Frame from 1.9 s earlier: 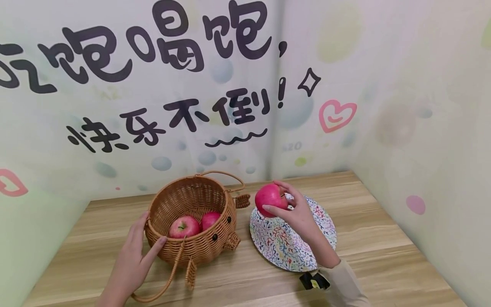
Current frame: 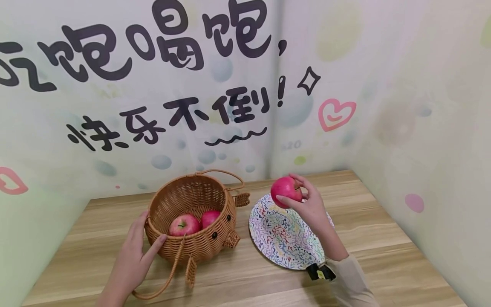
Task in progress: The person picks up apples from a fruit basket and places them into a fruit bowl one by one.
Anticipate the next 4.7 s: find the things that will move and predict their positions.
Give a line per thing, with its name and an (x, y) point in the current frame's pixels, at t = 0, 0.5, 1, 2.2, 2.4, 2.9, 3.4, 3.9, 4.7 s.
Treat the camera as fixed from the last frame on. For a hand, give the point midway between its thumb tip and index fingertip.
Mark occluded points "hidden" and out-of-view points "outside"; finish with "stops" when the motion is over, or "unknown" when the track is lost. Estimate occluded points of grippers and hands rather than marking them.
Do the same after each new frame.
red apple: (285, 193) (289, 192) (294, 190) (296, 192) (296, 192) (296, 194) (297, 195) (294, 195) (292, 196)
right hand: (284, 185) (287, 184) (292, 183) (294, 185) (294, 185) (293, 186) (293, 188) (290, 188) (287, 191)

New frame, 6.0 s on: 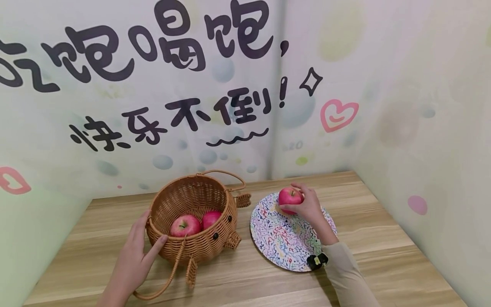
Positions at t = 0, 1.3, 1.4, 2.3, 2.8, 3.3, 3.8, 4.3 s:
right hand: (286, 195) (287, 192) (288, 192) (284, 188) (282, 189) (277, 190) (274, 190) (272, 190)

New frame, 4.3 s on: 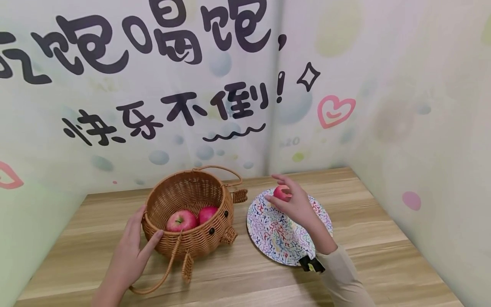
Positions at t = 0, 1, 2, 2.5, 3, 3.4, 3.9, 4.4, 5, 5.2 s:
right hand: (268, 186) (264, 185) (253, 186) (247, 185) (239, 186) (235, 186) (229, 186) (224, 186) (219, 186) (217, 186)

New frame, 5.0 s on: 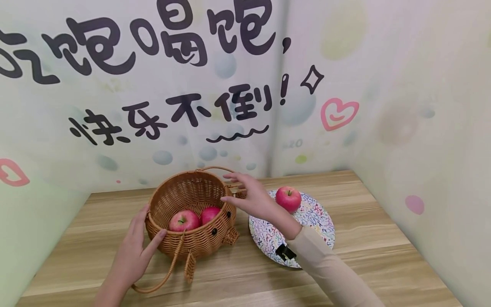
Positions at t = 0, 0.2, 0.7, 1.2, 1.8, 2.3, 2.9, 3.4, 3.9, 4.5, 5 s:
right hand: (222, 187) (220, 187) (214, 187) (208, 187) (204, 187) (196, 189) (189, 192) (187, 194) (184, 197) (182, 201) (181, 200)

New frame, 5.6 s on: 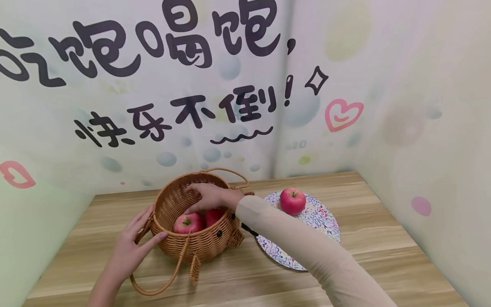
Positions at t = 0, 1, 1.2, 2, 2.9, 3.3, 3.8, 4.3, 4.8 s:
right hand: (184, 202) (182, 209) (182, 210) (181, 218) (183, 224) (182, 225) (182, 226) (181, 223) (180, 219)

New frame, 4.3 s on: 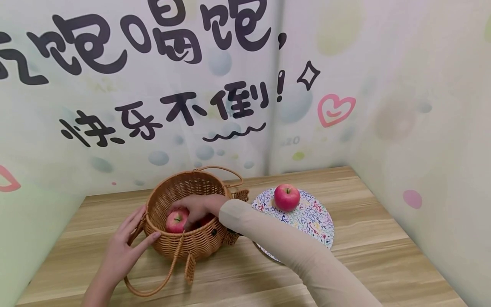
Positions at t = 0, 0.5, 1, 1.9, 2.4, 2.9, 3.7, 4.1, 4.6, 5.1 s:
red apple: (179, 222) (177, 218) (176, 216) (176, 213) (175, 212) (173, 211) (173, 209) (173, 207) stops
right hand: (174, 223) (173, 218) (171, 216) (170, 214) (168, 214) (165, 212) (164, 208) (164, 207) (165, 204) (165, 202)

